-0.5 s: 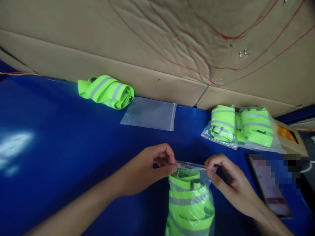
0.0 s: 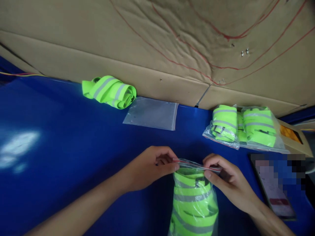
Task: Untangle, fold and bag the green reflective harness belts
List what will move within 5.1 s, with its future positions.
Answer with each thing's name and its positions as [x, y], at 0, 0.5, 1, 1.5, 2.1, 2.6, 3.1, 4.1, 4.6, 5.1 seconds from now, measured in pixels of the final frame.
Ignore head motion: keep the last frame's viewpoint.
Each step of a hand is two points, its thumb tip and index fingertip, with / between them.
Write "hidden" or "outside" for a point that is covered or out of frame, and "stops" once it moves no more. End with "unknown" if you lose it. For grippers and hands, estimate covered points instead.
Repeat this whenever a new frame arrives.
green reflective harness in clear zip bag: [194, 200] [195, 204] [195, 206] [195, 210] [194, 212] [192, 211] [189, 214] [189, 213] [190, 212] [190, 215]
left hand: [181, 166]/[177, 166] [181, 168]/[177, 171] [182, 171]/[176, 176] [182, 177]/[179, 180] [185, 182]/[181, 185] [186, 180]/[179, 185] [189, 185]/[183, 192] [191, 185]/[184, 192] [191, 184]/[186, 191] [193, 185]/[189, 193]
right hand: [204, 170]/[204, 172] [205, 167]/[200, 167] [200, 172]/[202, 177] [198, 179]/[202, 183] [203, 180]/[206, 188] [208, 181]/[211, 184] [206, 186]/[208, 187] [205, 185]/[209, 187] [200, 183]/[203, 188] [195, 183]/[197, 188]

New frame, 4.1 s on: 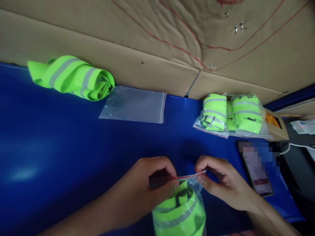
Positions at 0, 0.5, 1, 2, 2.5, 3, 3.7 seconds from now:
left hand: [182, 181]/[174, 190] [182, 180]/[176, 187] [185, 181]/[180, 189] [175, 171]/[173, 181] [173, 171]/[169, 178] [175, 173]/[172, 177] [177, 178]/[175, 183]
right hand: [197, 178]/[201, 180] [191, 178]/[195, 182] [186, 178]/[188, 182] [188, 172]/[194, 175] [191, 174]/[190, 173] [189, 178]/[188, 179] [188, 182]/[188, 185]

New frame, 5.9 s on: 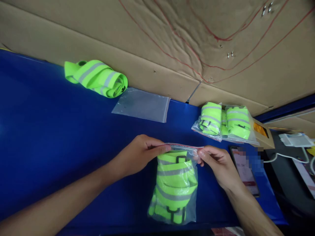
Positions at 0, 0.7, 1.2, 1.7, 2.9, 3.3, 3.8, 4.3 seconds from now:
green reflective harness in clear zip bag: [175, 185] [183, 179] [188, 152] [184, 124] [188, 112] stops
loose green reflective harness with black buckle: [96, 78] [96, 78] [96, 78] [96, 78] [99, 78] [142, 106] [188, 159] [192, 150]
left hand: [170, 148]/[166, 159] [170, 167]/[175, 173] [161, 139]/[158, 121] [184, 127]/[174, 115] [103, 86]/[96, 75] [88, 73]/[117, 83] [192, 175]/[187, 159] [165, 135]/[162, 130]
right hand: [197, 152]/[195, 159] [234, 169]/[221, 141] [199, 156]/[191, 140] [214, 153]/[218, 134] [178, 178]/[171, 171] [181, 171]/[182, 157] [183, 171]/[201, 145] [212, 145]/[201, 141]

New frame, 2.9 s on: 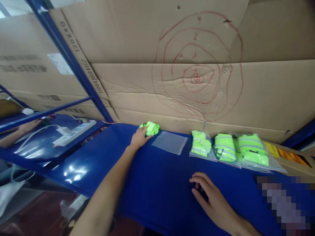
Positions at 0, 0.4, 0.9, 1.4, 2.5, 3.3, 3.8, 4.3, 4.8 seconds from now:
loose green reflective harness with black buckle: [150, 128] [169, 138] [199, 171] [202, 166] [195, 188] [189, 183] [189, 177] [190, 171] [192, 169]
left hand: [152, 132]/[149, 127] [154, 129]/[159, 130] [201, 182]/[200, 174] [183, 156]/[182, 154] [188, 208]/[202, 179] [182, 159]/[194, 174] [172, 159]/[187, 152] [167, 147]/[179, 145] [165, 149]/[169, 140]
right hand: [195, 189]/[189, 183] [197, 185]/[195, 171] [198, 185]/[208, 162] [216, 162]/[212, 163] [202, 222]/[197, 171] [206, 195]/[196, 199] [217, 181]/[212, 181] [217, 177]/[215, 179] [219, 175]/[218, 176]

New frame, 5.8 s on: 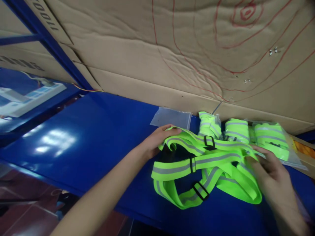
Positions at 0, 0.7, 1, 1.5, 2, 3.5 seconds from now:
loose green reflective harness with black buckle: [207, 165] [216, 172] [215, 171] [219, 177] [216, 177] [222, 169]
left hand: [184, 130]/[178, 133] [199, 157]/[207, 152] [196, 144]/[195, 140] [204, 192]/[219, 179] [199, 181]/[202, 170] [143, 105]/[145, 108]

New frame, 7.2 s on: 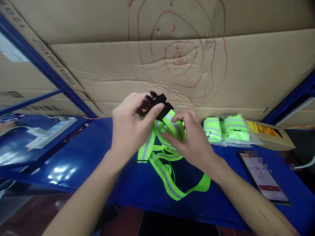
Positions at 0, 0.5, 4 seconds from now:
loose green reflective harness with black buckle: [166, 149] [151, 155] [118, 171]
left hand: [163, 105]/[162, 101] [146, 104]/[139, 109] [35, 155]/[46, 164]
right hand: [164, 133]/[171, 121] [165, 134]/[167, 122] [185, 165]/[178, 167]

